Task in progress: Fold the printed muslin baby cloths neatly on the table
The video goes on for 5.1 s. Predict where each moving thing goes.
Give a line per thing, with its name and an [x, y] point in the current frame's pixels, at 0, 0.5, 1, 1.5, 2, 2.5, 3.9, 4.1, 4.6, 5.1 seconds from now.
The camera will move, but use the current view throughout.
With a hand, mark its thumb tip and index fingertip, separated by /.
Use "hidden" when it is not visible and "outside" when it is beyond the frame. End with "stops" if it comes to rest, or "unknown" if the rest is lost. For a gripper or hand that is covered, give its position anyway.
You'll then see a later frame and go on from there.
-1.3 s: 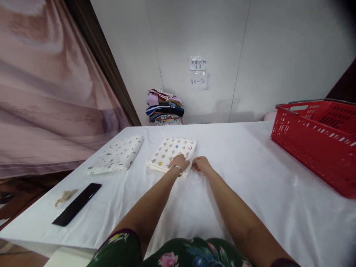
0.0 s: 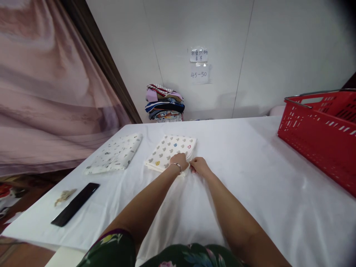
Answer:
left hand: [187, 163]/[184, 159] [184, 162]/[182, 159] [185, 163]/[183, 160] [185, 162]/[183, 159] [184, 163]/[183, 159] [183, 162]/[183, 157] [184, 178]/[184, 165] [168, 182]/[172, 169] [147, 167]/[146, 161] [146, 168]/[147, 166]
right hand: [190, 162]/[191, 166] [188, 165]/[187, 167] [189, 167]/[188, 169] [188, 168]/[187, 170] [192, 157]/[190, 159] [188, 156]/[189, 160] [181, 164]/[180, 159] [182, 166]/[181, 160] [175, 179]/[172, 169] [180, 177]/[173, 169]

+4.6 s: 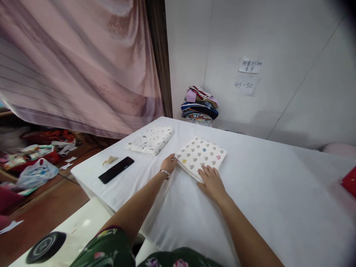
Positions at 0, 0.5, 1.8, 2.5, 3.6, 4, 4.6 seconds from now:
white mushroom-print muslin cloth: [201, 156] [201, 156] [200, 155] [203, 158] [206, 201] stops
left hand: [175, 160]/[175, 154] [173, 160]/[174, 158] [187, 165]/[197, 161] [192, 166]/[207, 156] [198, 164]/[200, 162] [200, 170]/[200, 169] [199, 167]/[198, 166]
right hand: [199, 183]/[198, 171] [205, 182]/[199, 172] [207, 186]/[199, 171] [214, 181]/[209, 162] [222, 170]/[217, 163] [218, 172]/[217, 171] [220, 169]/[218, 169]

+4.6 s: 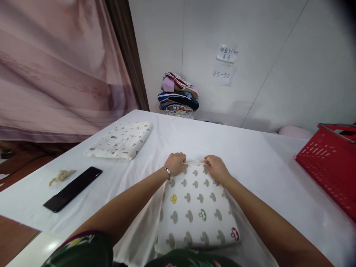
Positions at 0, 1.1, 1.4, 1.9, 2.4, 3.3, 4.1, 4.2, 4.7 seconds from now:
left hand: [186, 166]/[184, 165] [191, 164]/[190, 165] [191, 170]/[189, 171] [190, 165]/[188, 168] [192, 169]/[190, 171] [191, 168]/[190, 170] stops
right hand: [207, 165]/[205, 165] [204, 165]/[201, 166] [203, 170]/[202, 172] [204, 165]/[203, 168] [203, 168]/[203, 170] [204, 168]/[203, 170] [204, 168]/[202, 169] [204, 167]/[202, 168] [203, 167]/[200, 164]

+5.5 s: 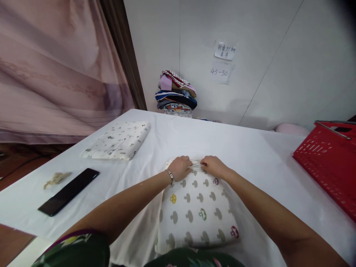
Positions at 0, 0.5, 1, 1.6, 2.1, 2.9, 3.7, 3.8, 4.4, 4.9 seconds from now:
left hand: [191, 168]/[192, 168] [190, 164]/[190, 165] [190, 167]/[191, 168] [191, 164]/[190, 164] [190, 161]/[191, 161] [192, 160]/[189, 165] [191, 160]/[189, 164] [191, 160]/[189, 164] [182, 159]/[180, 162] [193, 171]/[190, 161]
right hand: [204, 167]/[202, 167] [203, 164]/[201, 166] [204, 166]/[201, 167] [203, 164]/[199, 164] [202, 162]/[199, 161] [202, 160]/[199, 163] [191, 172]/[191, 159] stops

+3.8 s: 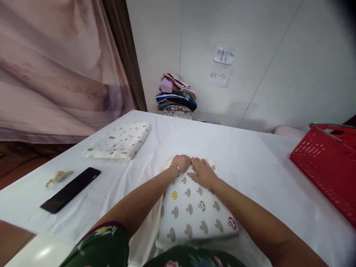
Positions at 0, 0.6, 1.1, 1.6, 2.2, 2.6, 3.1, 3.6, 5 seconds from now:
white mushroom-print muslin cloth: [196, 197] [196, 196] [195, 195] [195, 196] [198, 195] [196, 195] [204, 187] [205, 183] [206, 178]
left hand: [191, 159]/[189, 164] [182, 159]/[180, 162] [193, 170]/[190, 160] [195, 175]/[188, 161] [195, 174]/[188, 161] [189, 164]/[188, 163] [181, 163]/[179, 168] [179, 166]/[177, 171] [178, 166]/[178, 172]
right hand: [189, 174]/[190, 159] [189, 173]/[190, 160] [191, 172]/[190, 161] [199, 168]/[200, 160] [207, 168]/[208, 159] [222, 202]/[225, 185] [232, 175]/[233, 166] [192, 197]/[192, 180] [176, 194]/[179, 176]

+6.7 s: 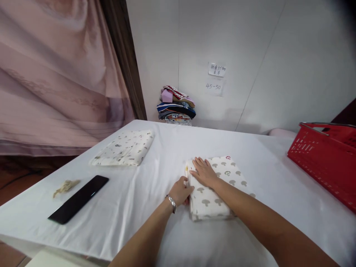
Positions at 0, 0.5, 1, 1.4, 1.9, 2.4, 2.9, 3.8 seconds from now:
white mushroom-print muslin cloth: [216, 185] [215, 187] [221, 185] [225, 179] [226, 176] [231, 189] [232, 190] [239, 193]
left hand: [193, 187]/[190, 182] [193, 187]/[190, 182] [201, 191]/[196, 184] [202, 186]/[199, 183] [203, 168]/[199, 166] [207, 180]/[200, 176] [212, 175]/[207, 184] [219, 183]/[212, 187]
right hand: [190, 171]/[192, 161] [210, 177]/[210, 167] [237, 171]/[239, 158] [223, 181]/[220, 173] [232, 222]/[218, 207] [271, 202]/[270, 195] [257, 194]/[252, 196] [260, 192]/[257, 189]

